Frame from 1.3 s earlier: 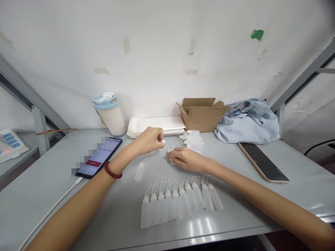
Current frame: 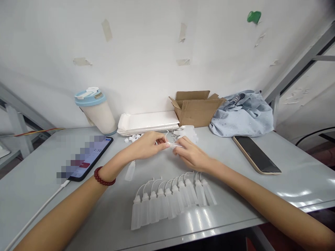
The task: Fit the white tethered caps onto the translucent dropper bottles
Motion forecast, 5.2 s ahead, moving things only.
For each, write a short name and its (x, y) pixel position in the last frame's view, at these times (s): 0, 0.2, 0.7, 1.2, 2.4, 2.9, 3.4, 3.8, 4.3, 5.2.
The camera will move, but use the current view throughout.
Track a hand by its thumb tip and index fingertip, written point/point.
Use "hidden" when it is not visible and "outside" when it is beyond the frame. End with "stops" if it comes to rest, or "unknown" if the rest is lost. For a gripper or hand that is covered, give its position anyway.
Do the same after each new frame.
left hand: (170, 144)/(168, 149) (171, 143)/(169, 148) (173, 142)/(171, 148) (174, 141)/(162, 152) (178, 142)/(172, 145) (177, 147)/(174, 147) (178, 143)/(171, 155) (179, 143)/(173, 153) (175, 137)/(170, 149) (176, 142)/(171, 151)
right hand: (180, 152)/(175, 157) (180, 149)/(177, 157) (181, 144)/(181, 150) (180, 146)/(181, 153) (182, 143)/(183, 149) (181, 142)/(181, 145) (181, 141)/(183, 144) (181, 140)/(184, 143) (178, 145)/(178, 142) (181, 137)/(186, 148)

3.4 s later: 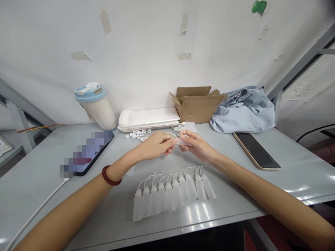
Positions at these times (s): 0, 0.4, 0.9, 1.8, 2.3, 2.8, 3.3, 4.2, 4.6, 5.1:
translucent dropper bottle: (183, 142) (182, 140) (180, 138) (181, 138) (181, 139) (182, 140) (189, 123) hidden hidden hidden
translucent dropper bottle: (131, 169) (131, 169) (131, 169) (131, 169) (131, 169) (131, 169) (131, 169) (131, 169) (128, 171) (154, 150)
small white cap: (175, 140) (175, 140) (172, 136) (175, 138) (174, 139) (177, 139) (181, 121) hidden hidden hidden
small white cap: hidden hidden hidden hidden hidden hidden hidden (154, 135) (137, 136) (144, 141)
left hand: (179, 139)/(172, 151) (179, 138)/(174, 149) (175, 133)/(170, 145) (176, 138)/(172, 146) (178, 136)/(175, 151) (177, 140)/(170, 147) (149, 137)/(143, 143) (157, 136)/(154, 137) (140, 136)/(138, 138) (146, 139)/(143, 140)
right hand: (181, 136)/(183, 140) (182, 136)/(185, 139) (179, 141)/(179, 138) (181, 133)/(186, 143) (182, 140)/(178, 139) (181, 134)/(184, 145) (190, 125)/(188, 122) (180, 135)/(176, 131) (133, 171)/(129, 169) (158, 154)/(153, 155)

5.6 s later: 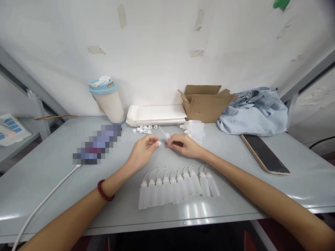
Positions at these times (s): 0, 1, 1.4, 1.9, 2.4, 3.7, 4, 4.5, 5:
left hand: (161, 143)/(159, 141) (163, 145)/(163, 143) (166, 146)/(165, 147) (167, 148)/(165, 146) (169, 150)/(166, 149) (167, 150)/(166, 154) (166, 145)/(164, 156) (168, 149)/(167, 154) (168, 146)/(166, 157)

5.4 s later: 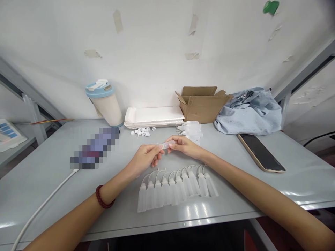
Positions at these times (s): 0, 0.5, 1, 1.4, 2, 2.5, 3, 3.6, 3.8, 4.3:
translucent dropper bottle: (169, 144) (168, 145) (168, 146) (169, 146) (168, 143) (185, 125) hidden hidden hidden hidden
small white cap: (162, 146) (161, 148) (161, 149) (162, 149) (162, 144) (178, 125) hidden hidden hidden hidden
small white cap: hidden hidden hidden hidden hidden (148, 134) (150, 137) (153, 140) stops
left hand: (163, 145)/(163, 156) (164, 145)/(163, 157) (166, 150)/(164, 155) (166, 150)/(160, 162) (161, 146)/(160, 146) (147, 136)/(148, 132) (150, 138)/(151, 137) (153, 142)/(154, 140) stops
right hand: (168, 145)/(165, 146) (168, 146)/(164, 146) (169, 145)/(165, 148) (168, 146)/(168, 151) (169, 138)/(177, 146) (185, 128)/(182, 123) (189, 131)/(186, 127) (186, 132)/(184, 129) (185, 133)/(183, 128) (205, 164)/(219, 168)

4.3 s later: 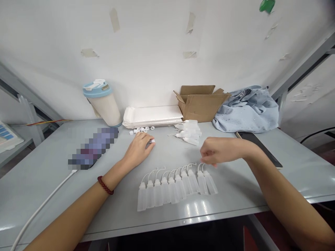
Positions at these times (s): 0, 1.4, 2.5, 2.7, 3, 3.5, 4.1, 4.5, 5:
translucent dropper bottle: (210, 183) (177, 147) (178, 141) (182, 137) stops
small white cap: (153, 141) (164, 145) (175, 135) (176, 134) (176, 133) (176, 134) (177, 136) stops
left hand: (154, 142)/(154, 141) (166, 145)/(167, 143) (177, 135)/(175, 141) (176, 133)/(177, 137) (177, 133)/(178, 135) (176, 136)/(178, 138) (179, 137)/(178, 142) (180, 134)/(175, 145) (181, 135)/(177, 147)
right hand: (204, 162)/(217, 166) (174, 148)/(177, 151) (177, 145)/(177, 147) (182, 137)/(180, 144) (184, 134)/(184, 144) (184, 133)/(187, 143) (184, 132)/(185, 140) (185, 133)/(183, 136) (184, 137)/(180, 139)

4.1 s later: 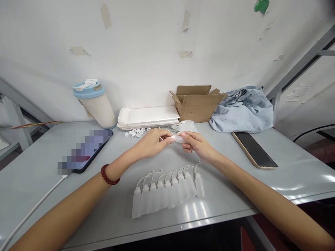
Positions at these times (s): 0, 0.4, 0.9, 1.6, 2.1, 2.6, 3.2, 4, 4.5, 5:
translucent dropper bottle: (180, 139) (179, 138) (180, 139) (181, 139) (182, 139) (180, 139) (185, 125) stops
translucent dropper bottle: (199, 185) (199, 185) (199, 185) (199, 185) (199, 185) (199, 185) (199, 185) (199, 185) (200, 185) (205, 171)
small white cap: (173, 137) (173, 137) (174, 138) (175, 139) (177, 139) (175, 139) (178, 125) hidden hidden hidden
small white cap: hidden hidden hidden hidden hidden hidden hidden (145, 136) (151, 138) (157, 140)
left hand: (175, 139)/(174, 144) (176, 135)/(171, 147) (177, 137)/(173, 149) (178, 136)/(174, 150) (178, 139)/(174, 147) (178, 138)/(174, 150) (137, 133)/(140, 133) (143, 137)/(142, 140) (148, 139)/(148, 140) (156, 141)/(154, 143)
right hand: (181, 133)/(181, 141) (181, 135)/(179, 137) (180, 139)/(176, 141) (181, 140)/(177, 139) (184, 134)/(188, 146) (181, 139)/(178, 141) (189, 127)/(186, 123) (188, 134)/(187, 136) (204, 183)/(221, 188) (201, 168)/(215, 171)

